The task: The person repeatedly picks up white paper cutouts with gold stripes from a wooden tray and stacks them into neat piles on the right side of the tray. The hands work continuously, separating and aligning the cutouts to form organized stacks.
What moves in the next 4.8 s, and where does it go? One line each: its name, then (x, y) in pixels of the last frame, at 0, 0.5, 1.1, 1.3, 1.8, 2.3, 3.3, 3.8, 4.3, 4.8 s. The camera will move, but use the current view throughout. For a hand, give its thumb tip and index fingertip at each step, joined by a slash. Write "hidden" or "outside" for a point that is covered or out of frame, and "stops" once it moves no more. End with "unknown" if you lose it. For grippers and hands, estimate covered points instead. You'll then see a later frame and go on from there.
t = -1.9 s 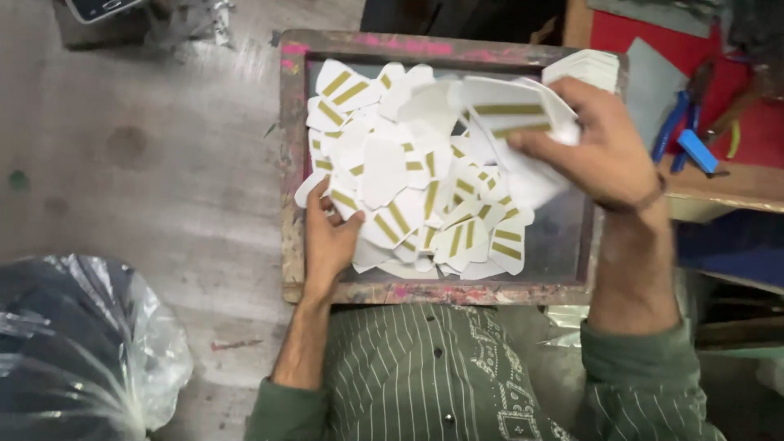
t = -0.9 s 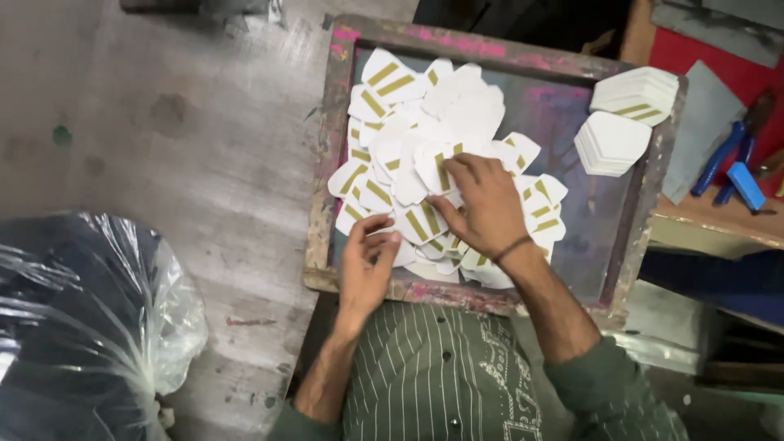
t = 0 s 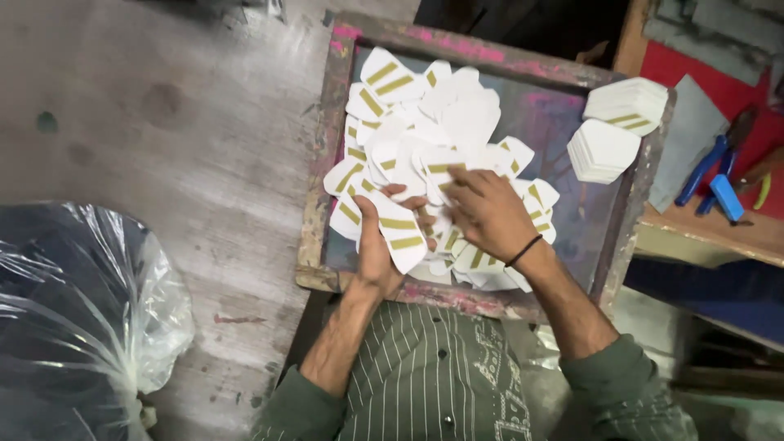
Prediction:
stack of white gold-striped cutouts: (399, 233) (391, 220) (399, 225) (380, 227) (326, 215) (344, 217) (336, 212) (334, 236) (332, 245) (342, 241)
left hand: (354, 199)/(396, 185) (363, 184)/(396, 171) (400, 207)/(399, 182) (382, 207)/(384, 189) (336, 206)/(340, 183) (337, 192)/(355, 178) (338, 197)/(354, 179) (322, 211)/(346, 195) (327, 224)/(343, 205) (340, 219)/(362, 210)
right hand: (450, 207)/(456, 179) (474, 189)/(452, 176) (451, 230)/(449, 215) (475, 205)/(485, 180) (398, 200)/(392, 180) (404, 182)/(404, 174) (435, 146)/(436, 141) (361, 271)/(336, 261) (370, 271)/(364, 253) (434, 231)/(420, 213)

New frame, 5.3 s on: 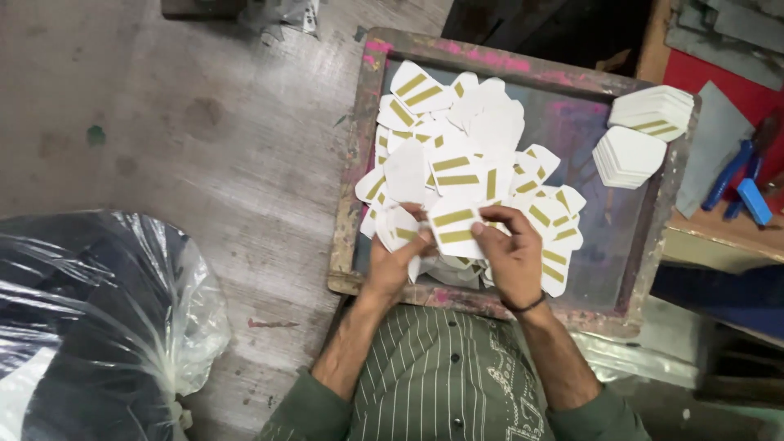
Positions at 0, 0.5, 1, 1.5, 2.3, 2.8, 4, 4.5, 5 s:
stack of white gold-striped cutouts: (398, 234) (364, 127) (411, 250) (370, 266) (325, 274) (330, 275) (395, 299) (397, 291) (424, 273)
white cutout with gold stripes: (456, 229) (491, 237) hidden hidden hidden hidden hidden hidden hidden
white cutout with gold stripes: (457, 175) (457, 175) (441, 172) hidden hidden hidden hidden hidden hidden
left hand: (429, 236)/(423, 209) (389, 128)/(388, 108) (415, 242)/(430, 220) (373, 251)/(362, 222) (325, 252)/(325, 238) (343, 255)/(335, 235) (388, 283)/(391, 258) (393, 275)/(399, 250) (420, 257)/(439, 236)
right hand: (477, 229)/(480, 216) (514, 248)/(518, 234) (477, 196)/(470, 176) (396, 205)/(380, 168) (389, 197)/(380, 175) (421, 212)/(405, 197) (484, 245)/(483, 216) (554, 199)/(575, 175) (521, 228)/(515, 209)

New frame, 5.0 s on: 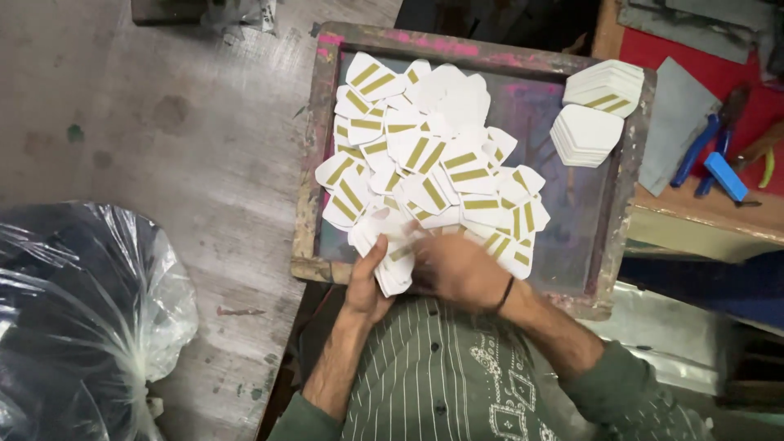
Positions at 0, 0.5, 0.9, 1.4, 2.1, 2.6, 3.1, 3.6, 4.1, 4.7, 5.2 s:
stack of white gold-striped cutouts: (387, 254) (392, 257) (378, 267) (378, 257) (385, 240) (373, 253) (392, 242) (396, 230) (381, 259) (331, 286) (320, 298)
left hand: (380, 236)/(403, 219) (373, 229)/(409, 220) (374, 256)/(387, 227) (381, 247)/(388, 218) (383, 228)/(392, 203) (366, 230)/(386, 218) (414, 249)/(398, 206) (379, 205)/(410, 194) (371, 236)/(396, 222) (336, 278)/(320, 241) (307, 290)/(320, 255)
right hand: (477, 204)/(469, 184) (465, 228)/(461, 219) (447, 233)/(447, 201) (452, 222)/(442, 178) (463, 171)/(459, 169) (409, 276)/(390, 262) (417, 217)/(421, 203) (491, 178)/(487, 172) (424, 252)/(427, 213) (390, 223)/(392, 203) (360, 247)/(309, 171)

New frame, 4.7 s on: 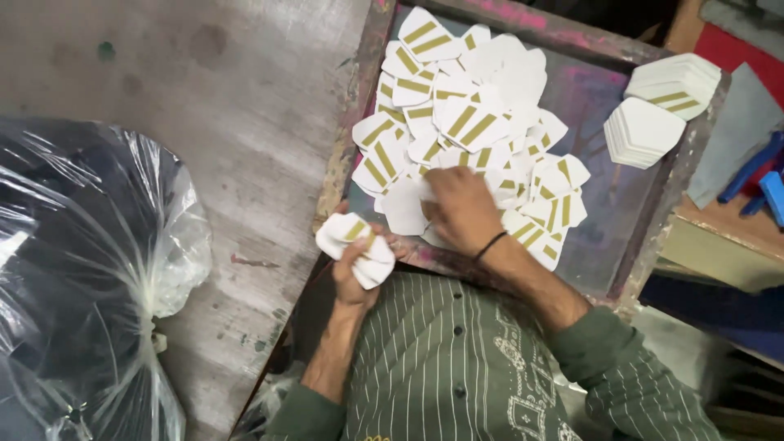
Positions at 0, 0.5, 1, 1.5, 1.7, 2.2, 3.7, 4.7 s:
stack of white gold-striped cutouts: (356, 249) (344, 259) (353, 248) (362, 247) (351, 261) (343, 247) (424, 241) (419, 230)
bunch of loose white gold-striped cutouts: hidden hidden (488, 136) (470, 122) (470, 122) (470, 122) (470, 122) hidden
white cutout with gold stripes: hidden hidden (355, 140) (339, 91) (339, 91) (339, 91) hidden hidden
white cutout with gold stripes: hidden hidden hidden (367, 153) (343, 136) (390, 159) hidden hidden
left hand: (364, 241)/(350, 202) (333, 249)/(347, 216) (342, 238)/(358, 207) (353, 239)/(368, 212) (339, 252)/(358, 223) (358, 246)/(342, 207) (426, 229)/(444, 210) (427, 240)/(427, 188)
right hand: (426, 193)/(431, 173) (388, 214)/(349, 127) (474, 151)/(483, 115) (402, 178)/(415, 128) (339, 146)/(341, 103) (420, 154)/(422, 150) (516, 197)/(536, 162) (447, 255)/(421, 244)

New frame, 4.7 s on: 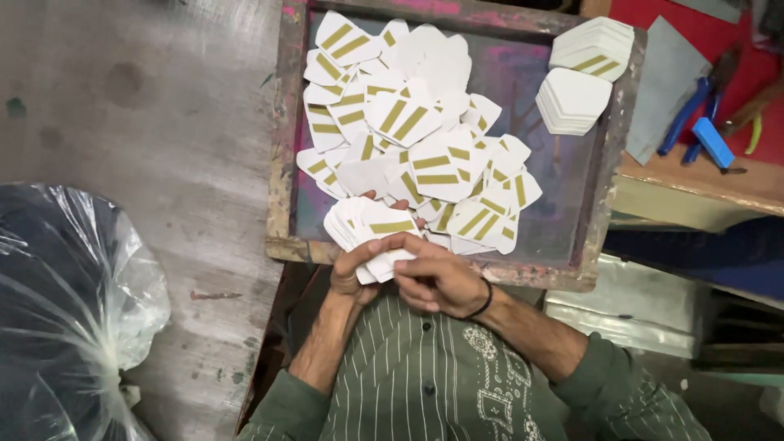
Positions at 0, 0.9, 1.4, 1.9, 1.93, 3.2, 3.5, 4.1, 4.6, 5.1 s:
stack of white gold-striped cutouts: (372, 235) (379, 240) (385, 237) (360, 245) (361, 246) (364, 236) (368, 239) (368, 236) (356, 245) (351, 239)
left hand: (379, 245)/(378, 190) (370, 234)/(398, 205) (417, 266)/(395, 200) (345, 227)/(368, 204) (347, 227)/(369, 205) (370, 227)/(394, 213) (385, 247)/(371, 198) (365, 234)/(389, 206) (353, 236)/(378, 213) (345, 241)/(356, 212)
right hand: (402, 258)/(376, 249) (473, 196)/(459, 162) (419, 232)/(413, 210) (433, 236)/(439, 218) (431, 237)/(437, 217) (431, 252)/(402, 236) (469, 180)/(448, 157) (451, 231)/(447, 202) (413, 247)/(392, 230) (393, 276)/(385, 266)

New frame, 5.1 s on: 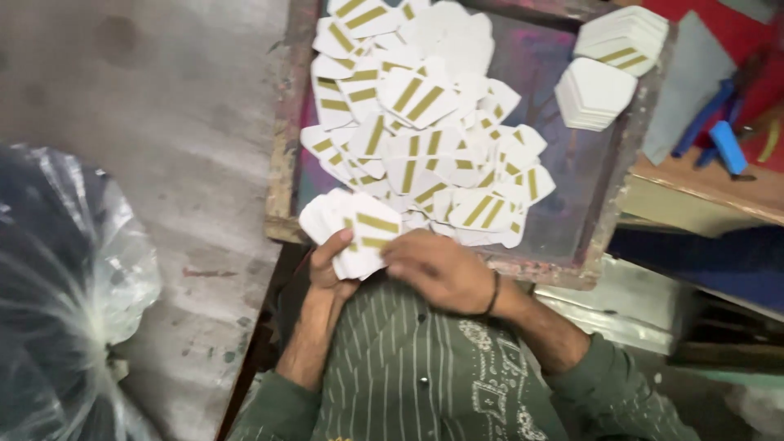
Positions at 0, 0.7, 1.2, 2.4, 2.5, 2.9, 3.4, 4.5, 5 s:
stack of white gold-striped cutouts: (353, 232) (392, 255) (364, 252) (377, 219) (366, 222) (383, 230) (381, 229) (390, 238) (378, 232)
bunch of loose white gold-striped cutouts: hidden (504, 192) (474, 155) (465, 155) hidden hidden hidden hidden hidden
left hand: (347, 234)/(359, 204) (367, 265)/(417, 212) (345, 256)/(382, 206) (385, 222)/(383, 176) (364, 224)/(370, 181) (385, 232)/(393, 187) (378, 222)/(395, 188) (375, 256)/(414, 217) (362, 240)/(389, 183)
right hand: (397, 272)/(389, 261) (496, 218)/(520, 178) (495, 162)/(504, 108) (413, 233)/(413, 214) (441, 207)/(447, 193) (455, 186)/(466, 171) (472, 181)/(483, 158) (483, 183)/(474, 170) (478, 164)/(477, 149)

